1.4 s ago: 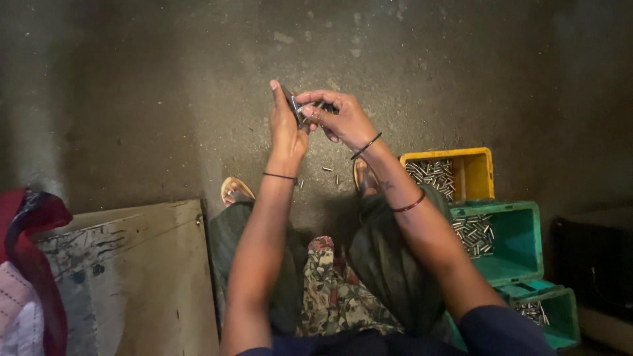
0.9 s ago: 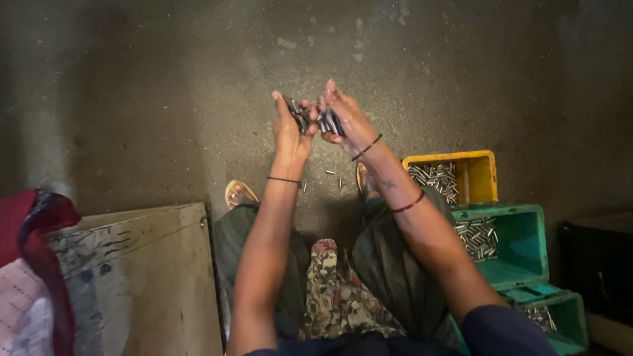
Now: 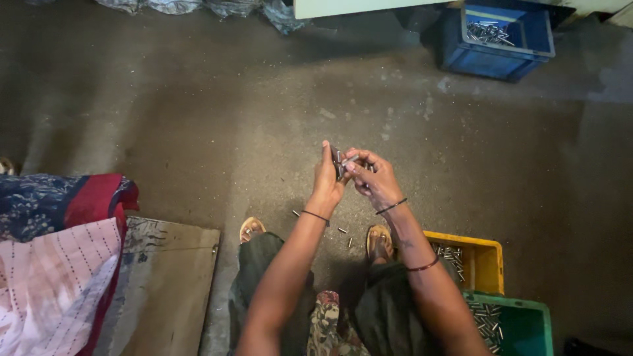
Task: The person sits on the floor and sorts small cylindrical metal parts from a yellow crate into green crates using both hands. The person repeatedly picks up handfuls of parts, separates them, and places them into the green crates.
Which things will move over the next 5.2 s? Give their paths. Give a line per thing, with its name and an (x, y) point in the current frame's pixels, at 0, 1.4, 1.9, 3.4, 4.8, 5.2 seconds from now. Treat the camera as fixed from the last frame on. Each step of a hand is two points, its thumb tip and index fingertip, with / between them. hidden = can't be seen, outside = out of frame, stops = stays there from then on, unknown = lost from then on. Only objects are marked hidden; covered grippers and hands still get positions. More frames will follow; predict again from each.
flat slotted metal gauge plate: (335, 159) (328, 159) (338, 161) (350, 152) (355, 153) (348, 142)
handful of small metal pins: (368, 174) (357, 185) (358, 184) (378, 173) (367, 174) (365, 177)
left hand: (323, 144)/(340, 153) (313, 139)/(333, 150) (328, 141)/(350, 152) (339, 138)/(360, 148) (344, 138)/(363, 151) (333, 135)/(354, 141)
right hand: (351, 166)/(348, 157) (343, 171)/(343, 168) (345, 168)/(344, 165) (384, 151)/(375, 159) (357, 159)/(354, 156) (360, 153)/(357, 165)

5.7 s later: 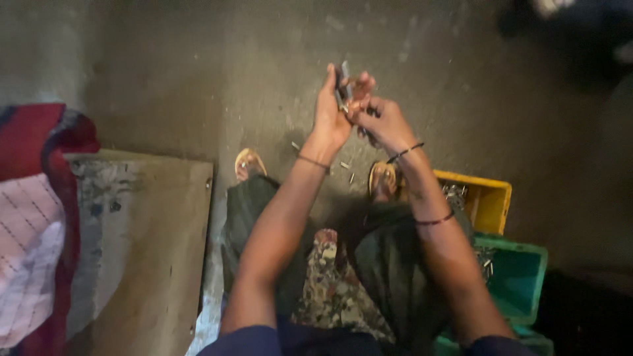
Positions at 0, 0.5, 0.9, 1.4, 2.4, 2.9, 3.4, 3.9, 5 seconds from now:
flat slotted metal gauge plate: (342, 84) (335, 90) (346, 98) (346, 100) (334, 81) (358, 82) (339, 90) (342, 99) (329, 90)
handful of small metal pins: (369, 125) (368, 128) (378, 126) (375, 128) (372, 128) (363, 123) (379, 128) (375, 126) (427, 134)
left hand: (328, 66)/(348, 80) (321, 70)/(343, 85) (335, 67)/(354, 79) (332, 69)/(356, 82) (316, 82)/(332, 87) (340, 74)/(353, 83) (317, 75)/(334, 81) (327, 75)/(342, 93) (308, 82)/(326, 91)
right hand: (353, 111)/(354, 115) (352, 111)/(351, 112) (361, 105)/(355, 99) (360, 105)/(354, 100) (366, 99)/(362, 109) (347, 114)/(345, 111) (365, 108)/(357, 104) (367, 101)/(355, 97) (445, 104)/(428, 111)

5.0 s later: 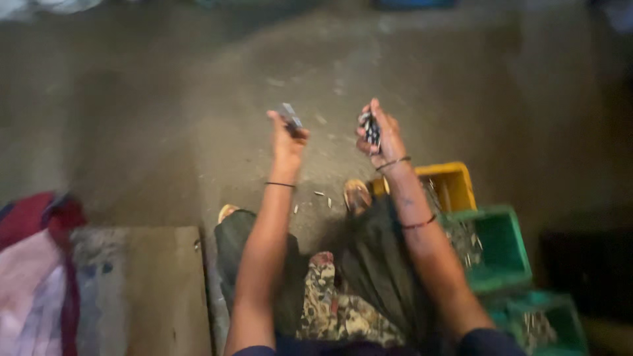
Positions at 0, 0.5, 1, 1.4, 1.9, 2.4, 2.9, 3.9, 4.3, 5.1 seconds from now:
flat slotted metal gauge plate: (290, 118) (274, 123) (267, 125) (463, 192) (441, 222) (433, 216) (433, 214) (437, 210) (455, 220) (448, 216)
handful of small metal pins: (371, 130) (475, 176) (480, 244) hidden hidden hidden hidden hidden hidden hidden
handful of small metal pins: hidden hidden hidden hidden hidden hidden (414, 240) (444, 244) (450, 239) (441, 237)
left hand: (270, 114)/(288, 119) (257, 116)/(276, 125) (248, 114)/(268, 121) (457, 173)/(461, 187) (437, 209)/(436, 219) (429, 204)/(431, 214) (426, 204)/(428, 214) (432, 204)/(433, 207) (441, 213)/(451, 220) (440, 213)/(447, 225)
right hand: (376, 102)/(367, 112) (499, 159)/(479, 157) (490, 226)/(487, 227) (473, 226)/(469, 223) (439, 224)/(464, 215) (406, 235)/(420, 224) (400, 246)/(419, 229) (444, 233)/(449, 233) (442, 242)/(455, 233) (457, 239)/(455, 229)

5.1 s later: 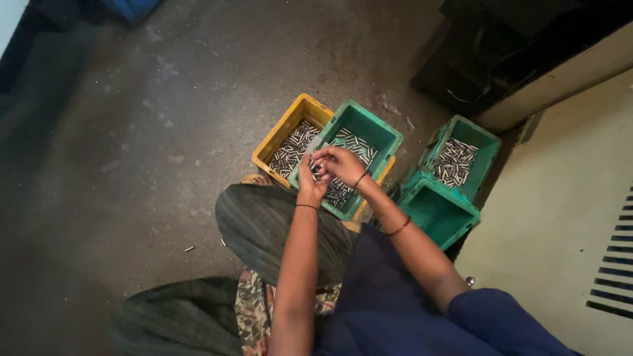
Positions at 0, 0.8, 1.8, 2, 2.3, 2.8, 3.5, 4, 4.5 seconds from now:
flat slotted metal gauge plate: (313, 149) (305, 149) (327, 161) (328, 159) (328, 160) (319, 152) (321, 158) (324, 160) (311, 160)
left hand: (307, 152)/(317, 157) (295, 153)/(304, 151) (316, 145)/(324, 162) (320, 144)/(329, 160) (321, 144)/(331, 159) (309, 145)/(323, 157) (311, 144)/(322, 158) (314, 144)/(327, 160) (294, 150)/(310, 160)
right hand: (323, 163)/(315, 158) (314, 183)/(306, 169) (342, 156)/(336, 154) (342, 158)/(337, 155) (337, 159)/(334, 157) (328, 171)/(322, 155) (335, 160)/(330, 156) (333, 163)/(331, 158) (336, 158)/(330, 167)

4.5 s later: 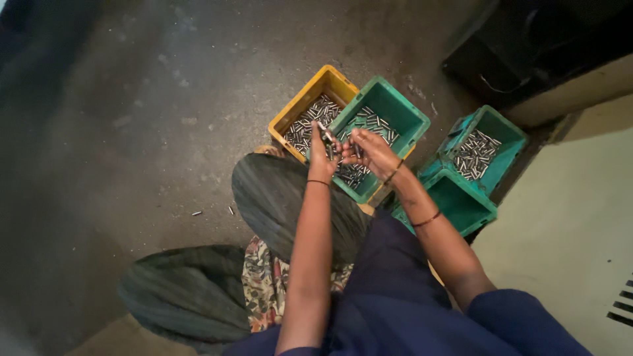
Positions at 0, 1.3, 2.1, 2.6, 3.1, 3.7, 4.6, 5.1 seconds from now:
handful of small metal pins: (331, 149) (339, 148) (329, 143) (335, 145) (356, 135) (350, 145) (357, 139) (343, 143)
left hand: (311, 120)/(327, 133) (328, 115)/(343, 130) (308, 120)/(334, 126) (321, 114)/(335, 128) (314, 114)/(334, 126) (311, 116)/(327, 130) (312, 115)/(337, 126) (312, 115)/(338, 124)
right hand: (356, 132)/(349, 142) (344, 134)/(343, 130) (334, 149)/(336, 145) (346, 132)/(343, 128) (364, 125)/(355, 125) (346, 136)/(339, 131) (364, 118)/(355, 130) (339, 139)/(337, 141)

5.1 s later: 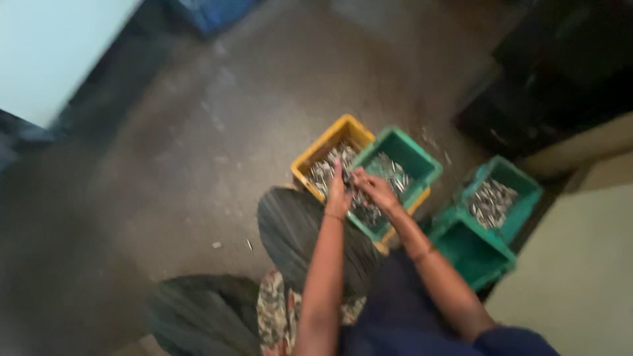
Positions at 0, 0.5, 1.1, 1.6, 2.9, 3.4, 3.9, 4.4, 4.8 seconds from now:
left hand: (335, 162)/(358, 170) (341, 160)/(351, 172) (337, 159)/(350, 172) (339, 158)/(350, 171) (336, 160)/(347, 172) (334, 161)/(350, 171) (333, 161)/(348, 172) (327, 161)/(345, 169) (326, 161)/(342, 167)
right hand: (358, 184)/(356, 186) (358, 175)/(356, 175) (355, 178)/(354, 177) (356, 180)/(353, 177) (353, 181)/(352, 176) (365, 167)/(356, 158) (367, 165)/(359, 153) (359, 176)/(357, 174) (355, 182)/(357, 178)

